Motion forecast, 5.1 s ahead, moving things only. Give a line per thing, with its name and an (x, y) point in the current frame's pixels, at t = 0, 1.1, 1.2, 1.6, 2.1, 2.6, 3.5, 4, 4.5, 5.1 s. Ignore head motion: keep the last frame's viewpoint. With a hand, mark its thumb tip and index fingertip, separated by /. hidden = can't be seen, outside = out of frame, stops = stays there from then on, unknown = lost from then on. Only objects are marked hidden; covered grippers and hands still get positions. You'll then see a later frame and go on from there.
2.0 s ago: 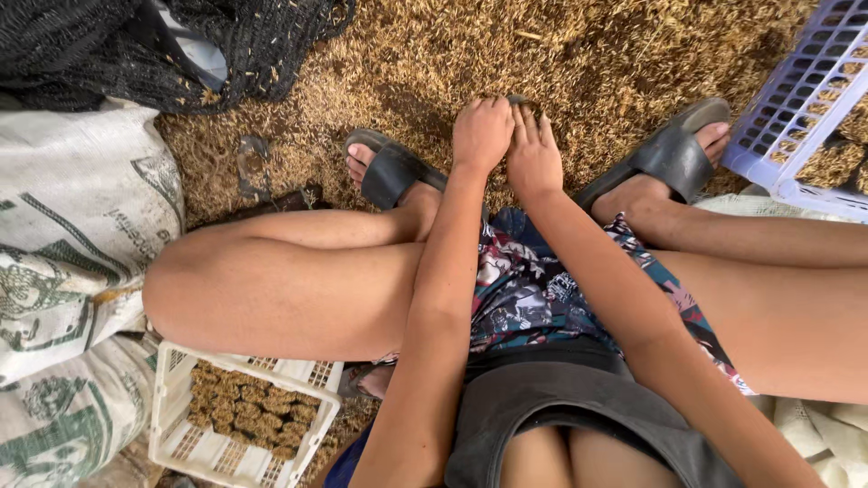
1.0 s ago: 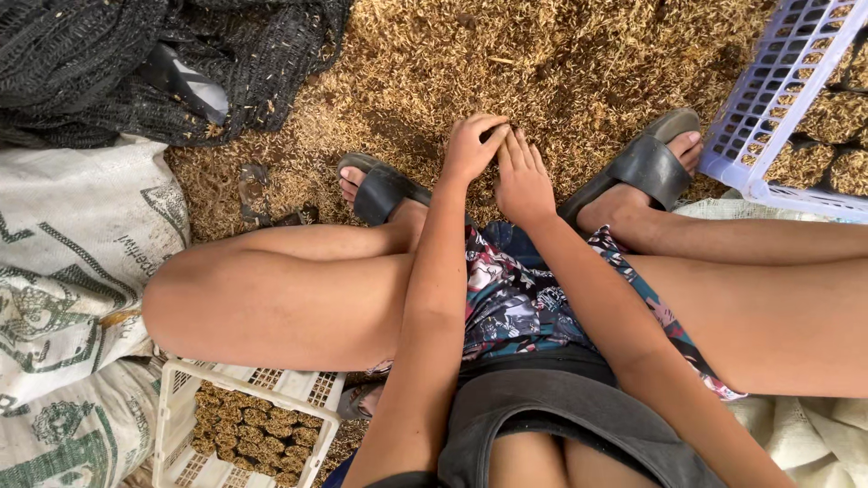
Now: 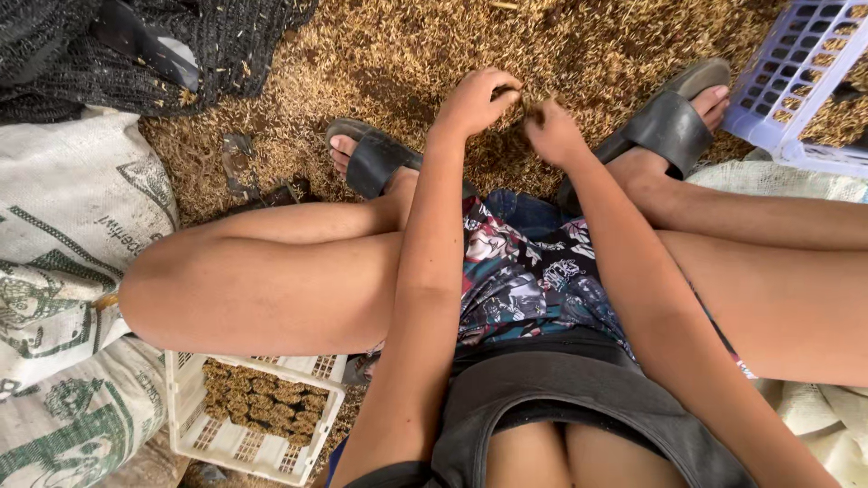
small black plastic seedling bag: (513, 104) (507, 87) (508, 89) (505, 84) (506, 92) (506, 92) (500, 95) (502, 102) (510, 107) (507, 108)
left hand: (518, 95)/(520, 87) (496, 76)/(496, 70) (498, 79)/(493, 73) (494, 76)/(492, 77) (486, 151)/(452, 120) (489, 128)/(492, 123) (472, 100)/(471, 74) (489, 105)/(479, 101) (492, 112)/(485, 103) (493, 111)/(490, 98)
right hand: (530, 124)/(538, 110) (529, 102)/(534, 59) (533, 112)/(536, 66) (504, 133)/(493, 94) (552, 116)/(590, 97) (521, 129)/(524, 113) (510, 99)/(518, 78) (520, 122)/(526, 106) (543, 117)/(551, 111) (559, 60)/(572, 39)

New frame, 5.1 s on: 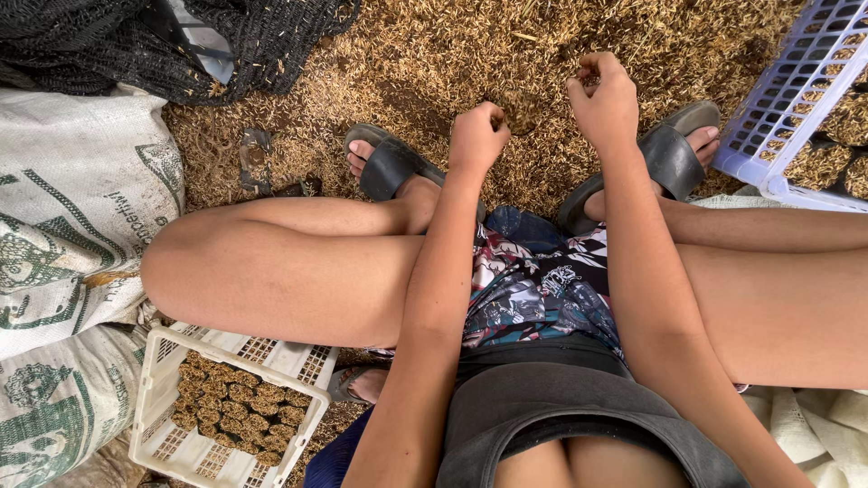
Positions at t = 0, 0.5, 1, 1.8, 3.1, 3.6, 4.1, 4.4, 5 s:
small black plastic seedling bag: (515, 125) (509, 113) (514, 113) (494, 110) (502, 113) (513, 106) (507, 114) (524, 109) (509, 107)
left hand: (503, 125)/(500, 113) (492, 105)/(488, 101) (497, 110)/(502, 95) (487, 96)/(476, 99) (474, 104)/(477, 70) (507, 169)/(476, 118) (490, 122)/(482, 124) (510, 103)/(510, 89) (502, 101)/(495, 107)
right hand: (569, 81)/(583, 64) (553, 89)/(561, 72) (553, 90)/(559, 74) (506, 135)/(503, 93) (511, 122)/(521, 98) (516, 97)/(527, 80) (606, 47)/(634, 18) (558, 79)/(562, 62) (511, 150)/(513, 98)

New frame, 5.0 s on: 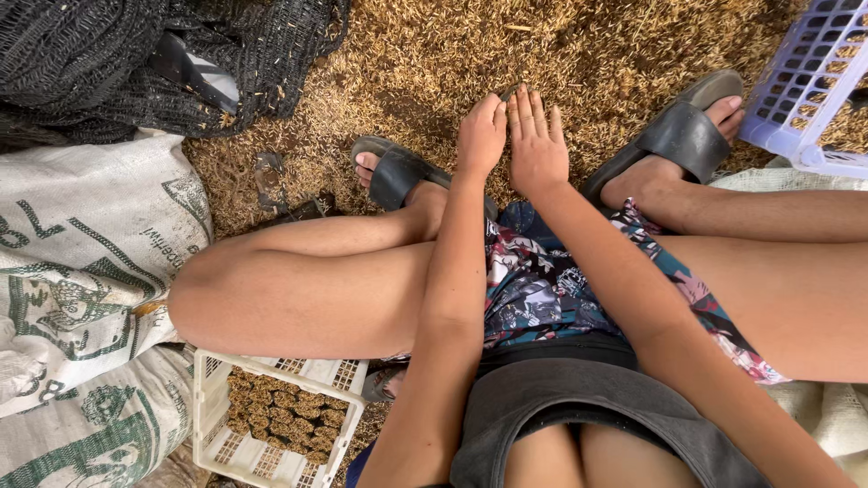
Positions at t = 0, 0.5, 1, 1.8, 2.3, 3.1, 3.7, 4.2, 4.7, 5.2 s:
small black plastic seedling bag: (510, 106) (521, 99) (555, 54) outside outside hidden hidden hidden outside outside
small black plastic seedling bag: hidden hidden hidden hidden hidden hidden hidden outside (662, 47) (616, 81)
left hand: (501, 101)/(496, 108) (525, 103)/(507, 78) (545, 58)/(525, 39) (517, 12)/(528, 25) (524, 49)/(524, 61) (560, 50)/(531, 15) (560, 69)/(542, 33) (601, 89)/(586, 45) (536, 115)/(543, 98) (561, 103)/(547, 75)
right hand: (516, 149)/(513, 97) (546, 99)/(569, 102) (580, 49)/(578, 34) outside outside (783, 358)/(784, 346) (753, 327)/(779, 322) outside (698, 83)/(708, 52) (658, 101)/(667, 73)

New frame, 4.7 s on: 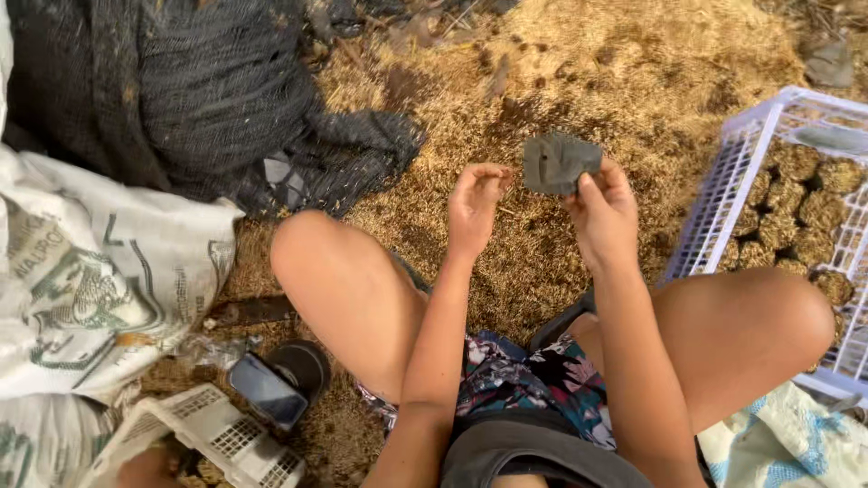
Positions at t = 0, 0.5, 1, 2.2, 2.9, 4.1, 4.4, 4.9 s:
small black plastic seedling bag: (560, 163) (539, 172) (520, 173) (516, 193) (517, 188) (513, 196) (517, 188) (536, 199)
left hand: (499, 181)/(503, 177) (512, 175)/(507, 166) (493, 172)/(493, 168) (510, 197)/(500, 180) (483, 176)/(493, 171) (481, 181)/(484, 176) (490, 179)/(494, 178) (509, 188)/(508, 184)
right hand: (578, 183)/(580, 168) (560, 187)/(562, 172) (571, 178)/(572, 166) (516, 208)/(524, 188) (539, 189)/(552, 167) (520, 210)/(512, 200) (532, 202)/(517, 192) (559, 179)/(562, 160)

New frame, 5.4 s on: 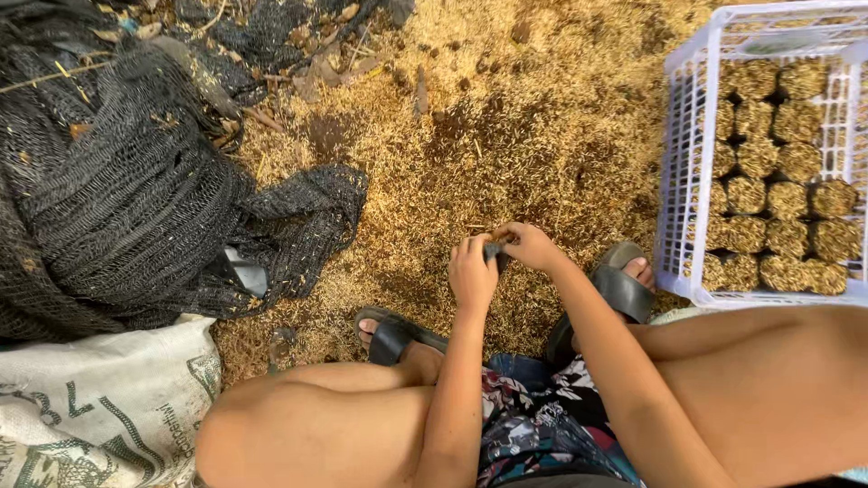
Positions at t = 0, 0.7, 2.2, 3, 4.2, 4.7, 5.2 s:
small black plastic seedling bag: (494, 251) (418, 257) (378, 245) (404, 248) (457, 261) stops
left hand: (491, 248)/(485, 235) (396, 262)/(392, 253) (373, 252)/(361, 246) (399, 258)/(404, 256) (453, 277)/(444, 248) (438, 271)/(434, 250) (449, 271)/(442, 250)
right hand: (499, 247)/(494, 236) (462, 290)/(450, 264) (472, 202)/(459, 191) (480, 300)/(448, 291) (469, 252)/(469, 241) (479, 274)/(484, 247) (490, 317)/(474, 305)

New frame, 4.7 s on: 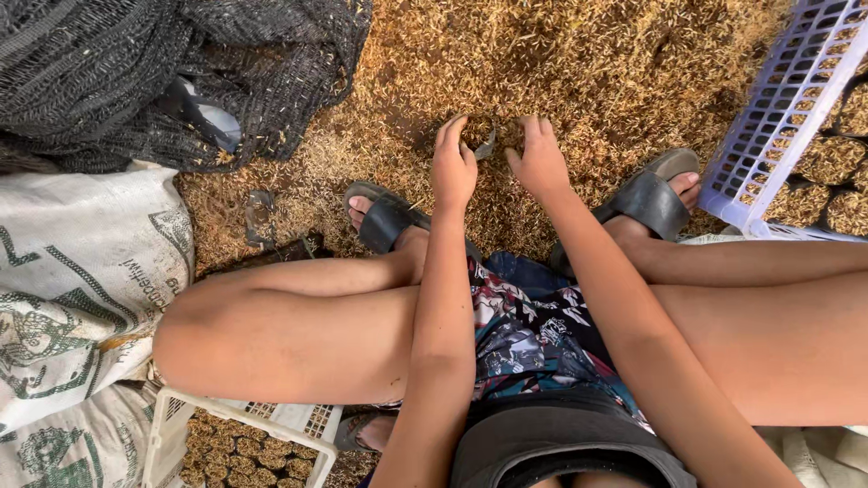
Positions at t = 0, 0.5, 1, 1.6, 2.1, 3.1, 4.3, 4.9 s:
small black plastic seedling bag: (483, 140) (489, 135) (491, 140) (506, 144) (506, 147) (488, 151) (497, 165) (505, 168)
left hand: (463, 142)/(464, 113) (478, 145)/(474, 116) (480, 146)/(480, 114) (491, 155)/(488, 124) (492, 156)/(495, 126) (490, 144)/(475, 150) (503, 158)/(485, 168) (494, 155)/(489, 163)
right hand: (509, 153)/(522, 120) (507, 205)/(492, 188) (491, 145)/(498, 123) (523, 210)/(500, 185) (506, 160)/(517, 126) (513, 185)/(495, 149) (509, 195)/(504, 163) (511, 192)/(511, 181)

